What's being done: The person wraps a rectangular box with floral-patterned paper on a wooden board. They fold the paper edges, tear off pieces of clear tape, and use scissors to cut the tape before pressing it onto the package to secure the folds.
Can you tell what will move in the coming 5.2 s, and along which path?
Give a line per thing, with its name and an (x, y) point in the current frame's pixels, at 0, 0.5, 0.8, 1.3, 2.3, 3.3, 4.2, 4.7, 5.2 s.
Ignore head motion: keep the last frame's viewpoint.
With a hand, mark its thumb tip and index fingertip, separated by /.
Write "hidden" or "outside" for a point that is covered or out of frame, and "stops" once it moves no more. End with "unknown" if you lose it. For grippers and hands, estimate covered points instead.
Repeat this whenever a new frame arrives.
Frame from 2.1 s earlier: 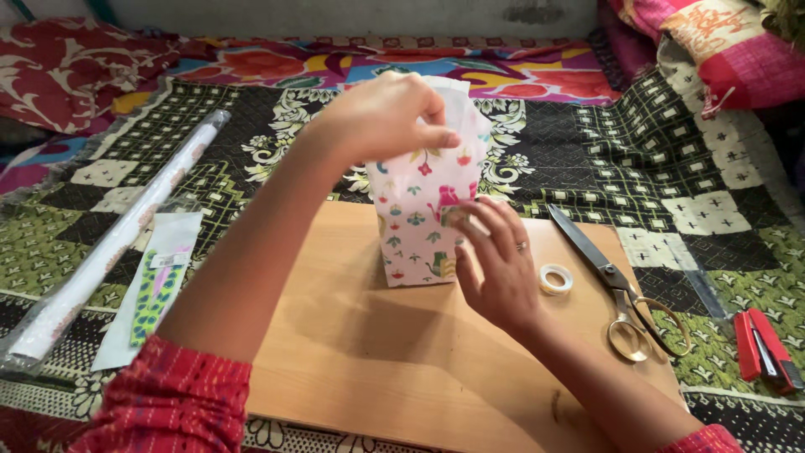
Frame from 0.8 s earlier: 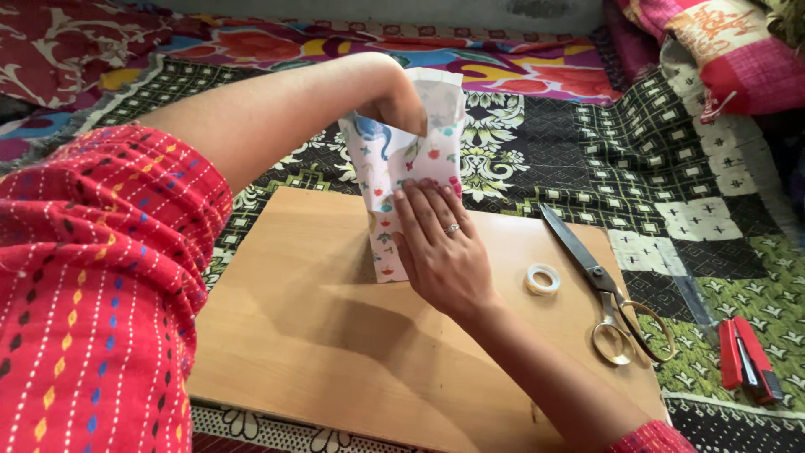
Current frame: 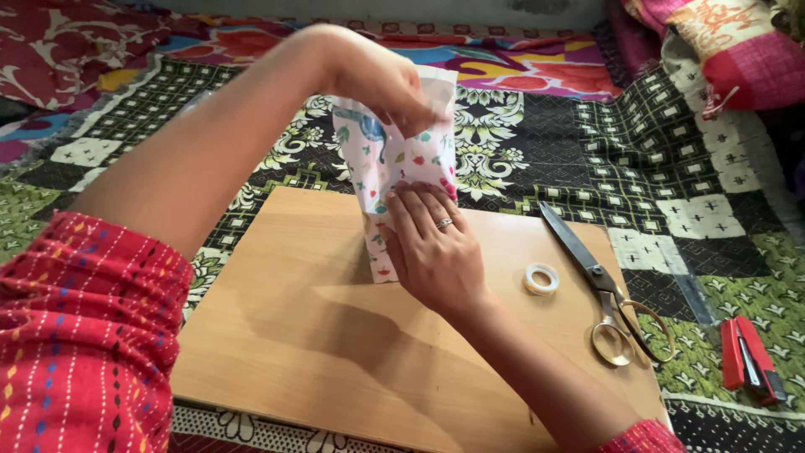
box wrapped in floral paper: (400, 184) (402, 182) (394, 180) (403, 187) (426, 212) (472, 209) (449, 208) (459, 210) (460, 209)
left hand: (435, 132)/(406, 143) (461, 80)/(446, 74) (369, 176)/(309, 119) (397, 190)/(341, 145) (401, 190)/(409, 143) (436, 196)/(417, 146) (431, 191)/(426, 160) (432, 188)/(439, 176) (432, 190)/(443, 170)
right hand: (383, 225)/(394, 192) (382, 229)/(390, 194) (391, 226)/(391, 201) (404, 198)/(397, 191) (440, 225)/(422, 231) (538, 101)/(538, 100) (419, 154)/(421, 150) (407, 176)/(408, 169) (428, 145)/(421, 138)

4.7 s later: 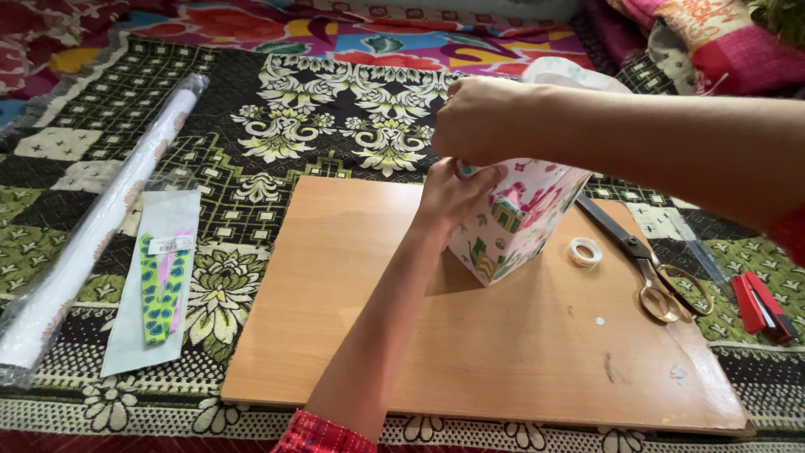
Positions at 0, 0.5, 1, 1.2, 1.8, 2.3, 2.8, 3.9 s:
box wrapped in floral paper: (522, 191) (523, 190) (534, 192) (534, 189) (535, 189) (528, 188) (533, 187) (539, 187)
left hand: (501, 171)/(493, 161) (500, 173)/(499, 155) (504, 175)/(504, 162) (503, 172)/(502, 163) (503, 174)/(502, 163) (502, 171)/(502, 161) (504, 172)/(502, 163) (507, 174)/(510, 167)
right hand: (469, 160)/(470, 153) (492, 129)/(483, 123) (526, 73)/(488, 59) (533, 101)/(495, 84) (506, 70)/(490, 77) (501, 130)/(496, 119) (511, 89)/(507, 84) (601, 198)/(598, 162)

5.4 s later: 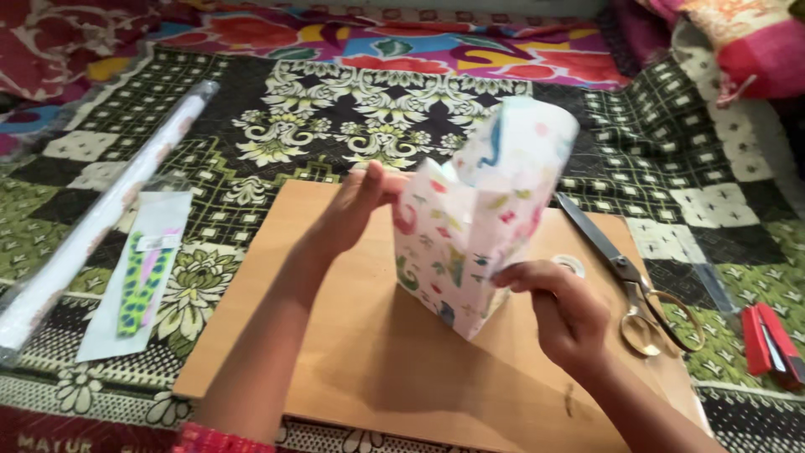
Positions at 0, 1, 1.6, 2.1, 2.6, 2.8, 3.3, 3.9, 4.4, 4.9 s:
box wrapped in floral paper: (472, 237) (471, 236) (472, 233) (477, 249) (479, 253) (481, 251) (481, 251) (477, 242) (484, 241) (506, 260)
left hand: (371, 166)/(415, 208) (376, 166)/(428, 195) (385, 183)/(431, 199) (456, 269)/(434, 248) (511, 252)/(504, 227) (510, 246)/(510, 224) (500, 246)/(487, 208) (505, 259)/(505, 250) (509, 163)/(499, 144) (456, 290)/(456, 241)
right hand: (541, 285)/(522, 284) (517, 263)/(505, 239) (492, 286)/(510, 260) (513, 291)/(535, 274) (508, 288)/(530, 275) (505, 287)/(528, 276) (502, 286)/(529, 271) (508, 282)/(538, 266) (504, 288)/(537, 265) (574, 285)/(573, 254)

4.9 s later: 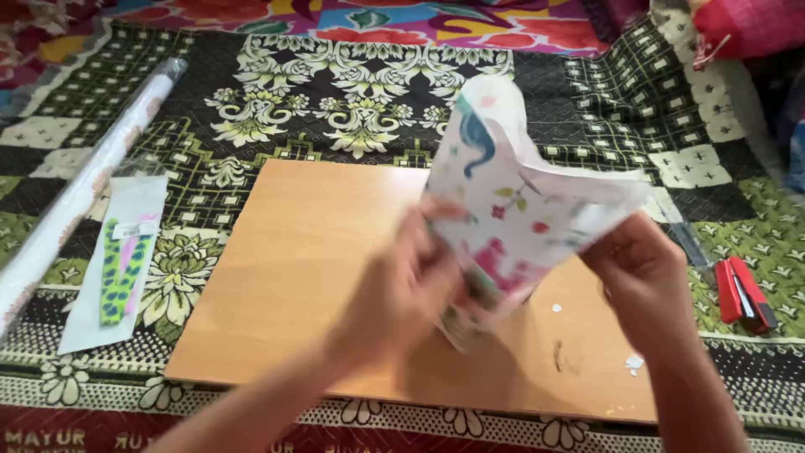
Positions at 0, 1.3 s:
box wrapped in floral paper: (509, 226) (502, 212)
left hand: (461, 255)/(459, 210) (528, 268)/(530, 223)
right hand: (577, 248)/(575, 218) (664, 220)/(642, 213)

